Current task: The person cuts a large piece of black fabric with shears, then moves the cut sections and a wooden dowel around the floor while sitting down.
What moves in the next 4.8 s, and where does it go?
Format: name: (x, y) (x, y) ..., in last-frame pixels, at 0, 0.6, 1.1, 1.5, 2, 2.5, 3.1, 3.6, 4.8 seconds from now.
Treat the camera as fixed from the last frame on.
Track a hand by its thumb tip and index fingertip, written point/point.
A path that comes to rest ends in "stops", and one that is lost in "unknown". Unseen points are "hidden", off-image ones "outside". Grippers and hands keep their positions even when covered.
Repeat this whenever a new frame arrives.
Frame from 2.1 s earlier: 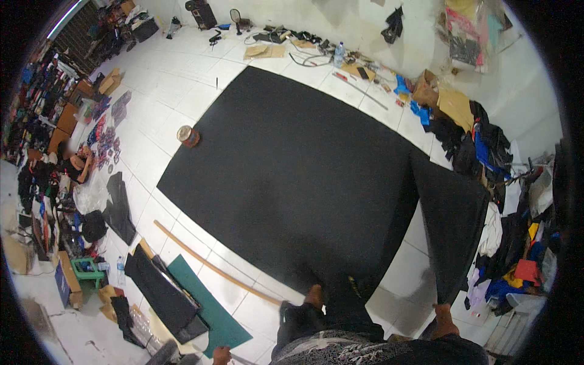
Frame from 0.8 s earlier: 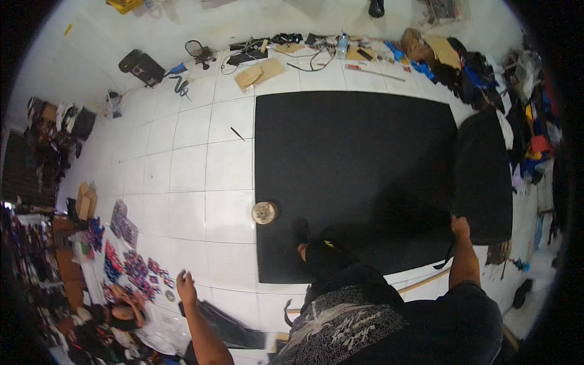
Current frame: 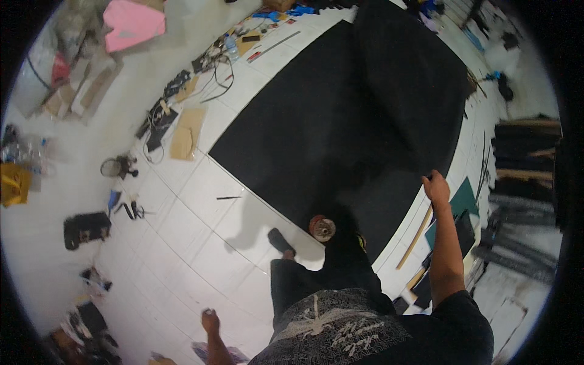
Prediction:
large black fabric sheet: (406, 87) (419, 155) (361, 190) (351, 191) (364, 192) (340, 170) (341, 174) (346, 172) (350, 174)
round concrete-filled can weight: (322, 228) (322, 228) (322, 228) (322, 228) (322, 228) (322, 228) (322, 228) (322, 228) (311, 245)
left hand: (217, 308)/(215, 309) (255, 269)/(254, 261) (251, 227)/(252, 217) (284, 192)/(296, 179) (276, 165)/(281, 159) (258, 201)/(265, 196) (245, 173)/(248, 169) (247, 170)/(249, 166) (278, 185)/(278, 190)
right hand: (425, 180)/(434, 175) (360, 286)/(371, 286) (354, 284)/(361, 284) (362, 263)/(366, 261) (365, 259)/(370, 258) (374, 268)/(380, 266) (368, 266)/(374, 262) (366, 259)/(370, 257) (308, 247)/(314, 243)

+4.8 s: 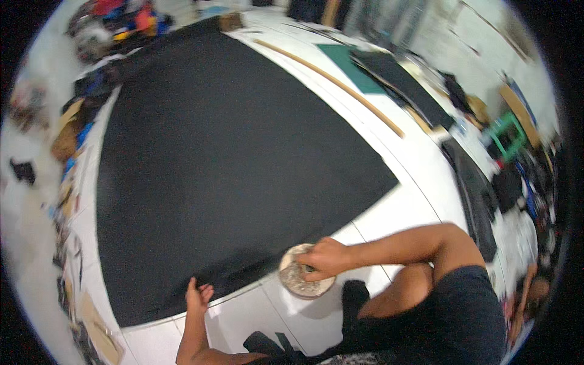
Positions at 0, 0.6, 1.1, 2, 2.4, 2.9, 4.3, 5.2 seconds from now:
large black fabric sheet: (224, 164) (233, 164) (244, 155) (263, 169) (262, 165) (261, 169) (234, 217) (256, 178)
round concrete-filled can weight: (306, 271) (322, 299) stops
left hand: (189, 278)/(202, 283) (176, 285)/(185, 292) (173, 294)/(170, 291) (179, 305)/(183, 303) (181, 302)/(185, 303) (175, 304)/(181, 307) (165, 314)/(169, 316) (210, 303)/(199, 291)
right hand: (304, 277)/(303, 263) (338, 195)/(346, 196) (379, 168)/(379, 176) (391, 182)/(394, 182) (393, 182)/(395, 182) (394, 182)/(395, 182) (335, 233)/(330, 222) (389, 182)/(395, 180)

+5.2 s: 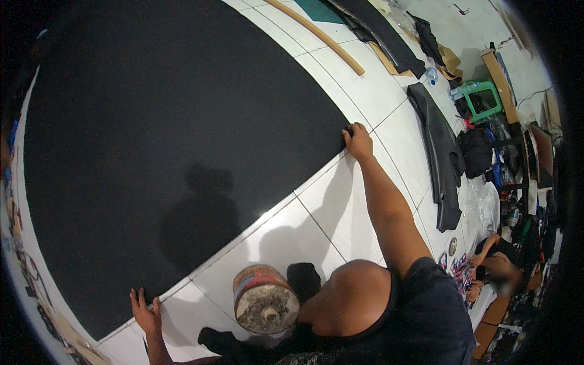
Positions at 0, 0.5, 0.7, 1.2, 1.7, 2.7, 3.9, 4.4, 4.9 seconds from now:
large black fabric sheet: (169, 137) (144, 116) (103, 105) stops
round concrete-filled can weight: (266, 300) (266, 300) (266, 300) (257, 291) (203, 231) stops
left hand: (154, 301)/(139, 290) (160, 299)/(144, 289) (160, 301)/(143, 292) (164, 294)/(147, 282) (164, 298)/(149, 286) outside/(101, 355) unknown
right hand: (343, 130)/(350, 127) (342, 125)/(349, 119) (254, 251)/(246, 233) (270, 302)/(268, 288) (210, 244)/(219, 228) (465, 289)/(464, 294) (412, 1)/(418, 10) outside unknown

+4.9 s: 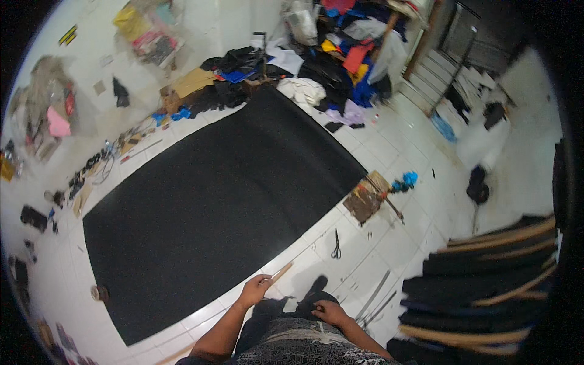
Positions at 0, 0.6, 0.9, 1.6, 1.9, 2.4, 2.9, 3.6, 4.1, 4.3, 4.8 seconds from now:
large black fabric sheet: (214, 205) (214, 205) (214, 205) (278, 221) (273, 225) (272, 226) (269, 227) (246, 220) stops
long wooden dowel: (281, 272) (281, 272) (281, 272) (281, 272) (281, 272) (281, 272) (281, 272) (281, 272) (238, 316) (230, 307) (222, 272)
left hand: (272, 283)/(269, 279) (329, 322)/(329, 324) (305, 346)/(303, 349) (254, 282)/(247, 275) (250, 277)/(246, 271) (250, 277)/(246, 272) (251, 277)/(247, 271) (251, 276)/(248, 272) (242, 306)/(241, 313) (235, 297)/(233, 303) (234, 264)/(225, 272)
right hand: (314, 312)/(318, 303) (382, 278)/(384, 282) (345, 256)/(348, 260) (311, 226)/(307, 225) (314, 226)/(311, 225) (314, 227)/(312, 226) (309, 231)/(304, 229) (303, 239)/(296, 238) (300, 240)/(296, 239) (298, 239)/(294, 238) (294, 243)/(293, 240)

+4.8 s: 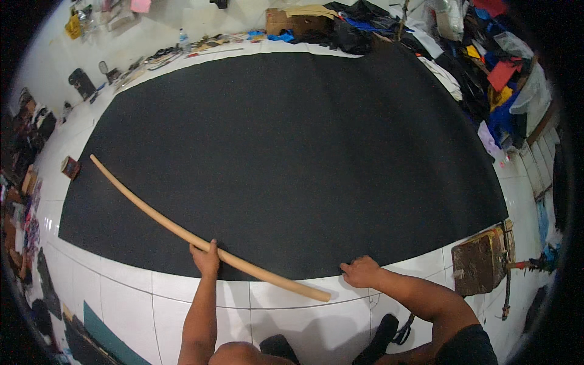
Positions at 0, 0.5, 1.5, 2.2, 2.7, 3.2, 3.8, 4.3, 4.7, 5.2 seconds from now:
long wooden dowel: (193, 240) (190, 229) (316, 143) (243, 150) (177, 249) (176, 151) (287, 139) (369, 174) (264, 247) (213, 326)
left hand: (218, 241)/(198, 242) (205, 248)/(189, 240) unknown
right hand: (348, 276)/(349, 268) (314, 270)/(318, 256) (356, 228)/(361, 211) (310, 228)/(311, 209) (225, 251)/(209, 241) (228, 179)/(224, 163) (338, 218)/(341, 199) (382, 239)/(390, 221) (313, 278)/(308, 260) (308, 289)/(308, 276)

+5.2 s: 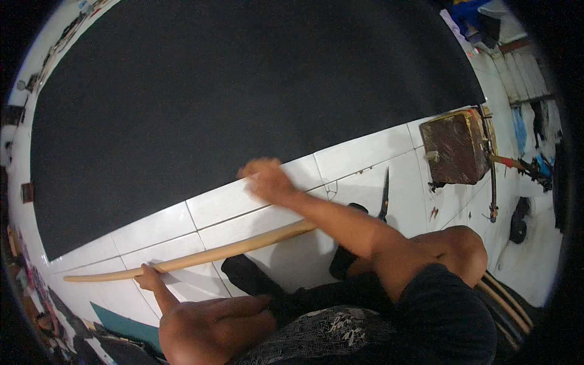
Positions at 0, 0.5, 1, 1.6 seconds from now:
black-handled shears: (385, 196) (385, 196) (385, 196) (378, 172)
left hand: (143, 262)/(139, 270) (153, 206)/(139, 198) (228, 157)/(222, 137) (303, 163)/(304, 146)
right hand: (251, 190)/(246, 175) (353, 171)/(349, 155) (383, 231)/(387, 232) (356, 225)/(359, 222)

